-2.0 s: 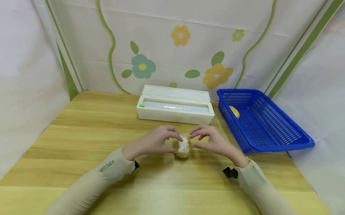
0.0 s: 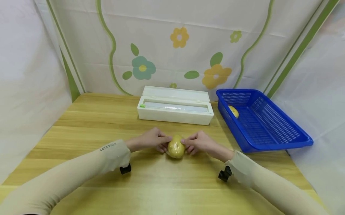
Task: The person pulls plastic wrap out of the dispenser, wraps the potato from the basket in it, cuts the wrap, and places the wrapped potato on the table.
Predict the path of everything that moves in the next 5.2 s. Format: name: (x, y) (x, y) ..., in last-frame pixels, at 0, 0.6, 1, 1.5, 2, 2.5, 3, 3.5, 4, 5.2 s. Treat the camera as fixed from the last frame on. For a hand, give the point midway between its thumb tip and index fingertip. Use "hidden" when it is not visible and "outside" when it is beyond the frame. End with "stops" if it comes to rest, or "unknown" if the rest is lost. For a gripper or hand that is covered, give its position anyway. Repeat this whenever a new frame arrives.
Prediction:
plastic-wrapped potato: (176, 148) (175, 148) (175, 148) (175, 147) (176, 146) (174, 146) (161, 137) (134, 128) (113, 122) (101, 119)
left hand: (171, 143) (169, 145) (169, 141) (173, 142) (176, 145) (174, 144) (159, 137) (131, 127) (109, 120) (104, 109)
right hand: (182, 145) (181, 144) (183, 144) (191, 137) (191, 138) (192, 135) (197, 131) (201, 131) (206, 124) (207, 119)

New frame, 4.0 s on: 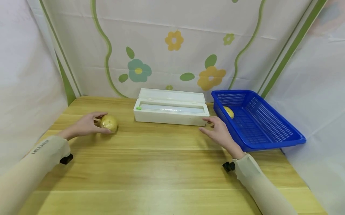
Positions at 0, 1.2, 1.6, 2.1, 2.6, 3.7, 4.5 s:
plastic-wrapped potato: (109, 124) (97, 121) stops
left hand: (106, 122) (100, 111) (129, 111) (143, 109) stops
right hand: (201, 124) (203, 120) (203, 115) (203, 112) stops

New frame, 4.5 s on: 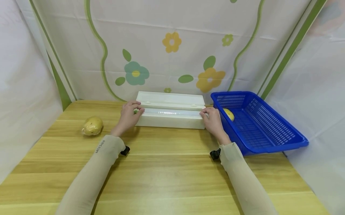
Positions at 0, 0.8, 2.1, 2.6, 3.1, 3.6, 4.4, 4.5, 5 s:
clear plastic wrap sheet: hidden (172, 111) (172, 110) (172, 109) (174, 108) (174, 106) (172, 104) (172, 103) (172, 97)
left hand: (142, 111) (143, 110) (142, 107) (141, 104) (140, 101) (139, 99) (136, 90) (136, 86) (137, 74)
right hand: (201, 114) (202, 113) (204, 110) (207, 107) (210, 105) (213, 102) (214, 95) (213, 93) (213, 87)

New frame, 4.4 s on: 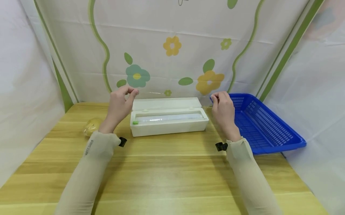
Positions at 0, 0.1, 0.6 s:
clear plastic wrap sheet: (172, 105) (172, 104) (172, 98)
left hand: (137, 91) (137, 88) (139, 76)
right hand: (214, 96) (213, 94) (212, 88)

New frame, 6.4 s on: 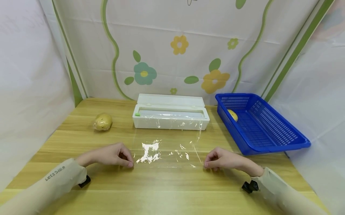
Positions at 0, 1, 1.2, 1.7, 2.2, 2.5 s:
left hand: (130, 168) (132, 170) (133, 168) (133, 125) (135, 114) (136, 115)
right hand: (207, 169) (204, 171) (204, 171) (213, 148) (237, 115) (244, 103)

